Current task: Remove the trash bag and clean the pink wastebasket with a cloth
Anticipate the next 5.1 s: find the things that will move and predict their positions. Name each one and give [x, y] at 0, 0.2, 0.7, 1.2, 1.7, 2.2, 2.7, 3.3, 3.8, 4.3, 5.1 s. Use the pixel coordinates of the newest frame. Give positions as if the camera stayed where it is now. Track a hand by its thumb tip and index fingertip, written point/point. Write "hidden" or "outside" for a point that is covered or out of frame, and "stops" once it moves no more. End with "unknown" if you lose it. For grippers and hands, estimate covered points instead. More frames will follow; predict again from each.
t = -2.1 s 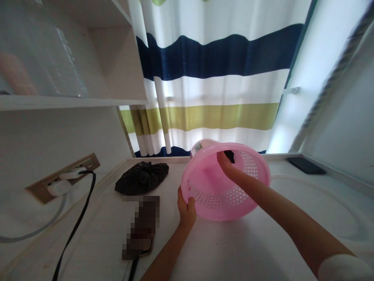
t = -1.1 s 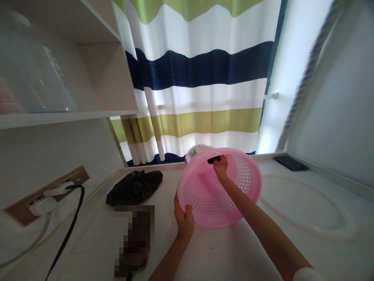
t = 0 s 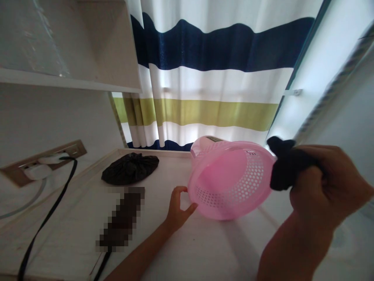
pink wastebasket: [228, 178] [228, 178] [218, 162] [225, 163] [220, 170] [220, 170] [218, 170] stops
black cloth: [239, 157] [287, 147] [261, 164] [220, 217] [202, 225] [222, 235] [248, 214] [248, 211] [249, 211] [238, 236] [204, 245]
left hand: [194, 204]/[187, 190] [194, 201]/[191, 193] [189, 191]/[184, 185] [206, 219]/[201, 214] [198, 219]/[200, 218] [199, 220]/[198, 221] [196, 219]/[194, 223] [196, 220]/[198, 221] [197, 220]/[199, 220] [198, 219]/[199, 220] [187, 208]/[189, 207]

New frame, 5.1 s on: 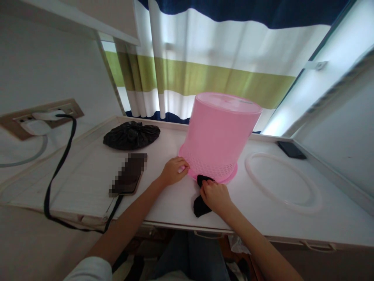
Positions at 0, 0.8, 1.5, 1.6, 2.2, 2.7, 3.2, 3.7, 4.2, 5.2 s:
pink wastebasket: [219, 137] [228, 139] [226, 140] [226, 140] [226, 139] [223, 140] [234, 141] [235, 141] [229, 140] [238, 143]
black cloth: [202, 197] [206, 201] [205, 204] [205, 203] [218, 205] [210, 205] [237, 209] [228, 214] [193, 202] [240, 216]
left hand: [188, 170]/[190, 169] [195, 184]/[189, 181] [201, 191]/[196, 186] [202, 191]/[195, 186] [206, 193]/[199, 186] [202, 193]/[197, 187] [186, 172]/[190, 164] [190, 177]/[189, 167] [192, 183]/[186, 176] [191, 178]/[190, 169]
right hand: [204, 187]/[206, 189] [206, 192]/[210, 197] [203, 192]/[207, 196] [204, 191]/[208, 196] [215, 192]/[218, 193] [211, 197]/[212, 192] [237, 200]/[236, 194] [225, 201]/[226, 198] [195, 189]/[198, 190] [240, 205]/[238, 199]

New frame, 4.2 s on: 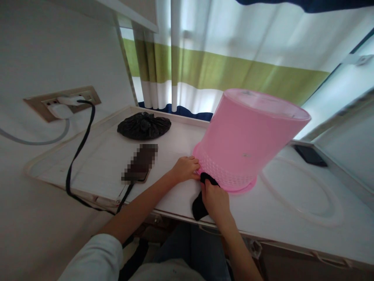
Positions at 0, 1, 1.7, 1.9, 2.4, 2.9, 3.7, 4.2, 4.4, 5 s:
pink wastebasket: [245, 138] [255, 142] [243, 139] [241, 138] [239, 138] [238, 139] [241, 139] stops
black cloth: [202, 197] [249, 217] [232, 213] [230, 213] [234, 211] [214, 209] [251, 209] [246, 212] [244, 218] [213, 215]
left hand: [202, 178]/[196, 170] [200, 173]/[200, 164] [201, 183]/[194, 171] [202, 184]/[194, 172] [206, 189]/[196, 177] [209, 193]/[202, 184] [190, 157]/[191, 148] [191, 159]/[194, 152] stops
right hand: [205, 185]/[207, 186] [250, 206]/[247, 200] [233, 202]/[233, 197] [230, 201]/[229, 196] [232, 199]/[233, 197] [213, 196]/[214, 194] [251, 200]/[248, 193] [247, 202]/[247, 198] [241, 205]/[241, 204] [214, 200]/[215, 201]

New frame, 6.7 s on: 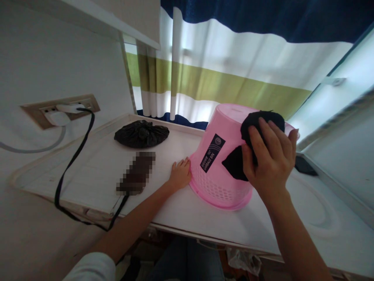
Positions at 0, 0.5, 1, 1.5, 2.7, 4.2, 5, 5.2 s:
black cloth: [253, 143] [254, 145] [253, 149] [234, 159] [207, 174] [211, 180] [242, 149] [233, 163]
right hand: [244, 148]/[248, 128] [249, 152]/[248, 132] [248, 159]/[245, 140] [229, 167]/[228, 154] [205, 181]/[199, 167] [213, 188]/[203, 176] [235, 154]/[228, 134] [227, 169]/[218, 155]

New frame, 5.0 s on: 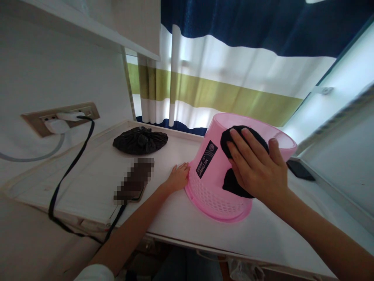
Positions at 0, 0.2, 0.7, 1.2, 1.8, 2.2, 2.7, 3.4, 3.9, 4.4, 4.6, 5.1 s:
pink wastebasket: [237, 165] [236, 165] [236, 163] [234, 161] [233, 159] [233, 156] [232, 156] [231, 157] stops
black cloth: [240, 158] [231, 171] [216, 187] [238, 153] [230, 149] [223, 150] [214, 171] [226, 155] [211, 177] [240, 147] [235, 154] [213, 183]
right hand: [233, 162]/[226, 144] [226, 177]/[216, 163] [218, 196]/[207, 185] [233, 150]/[224, 131] [224, 143]/[220, 125] [216, 155]/[209, 141] [212, 175]/[204, 164] [220, 160]/[210, 148] [214, 186]/[203, 176] [237, 148]/[228, 133] [232, 161]/[220, 149] [218, 191]/[207, 181]

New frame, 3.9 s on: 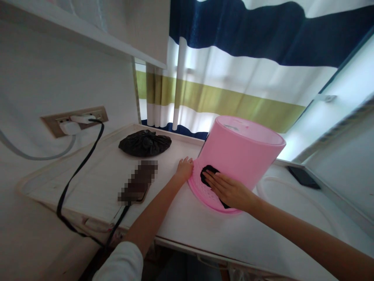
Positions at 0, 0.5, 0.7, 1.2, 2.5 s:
black cloth: [213, 181] [242, 152] [238, 159] [215, 187] [220, 181]
right hand: [217, 190]/[206, 179] [240, 153]/[230, 138] [234, 166]/[223, 153] [220, 195]/[209, 185] [225, 190]/[213, 179]

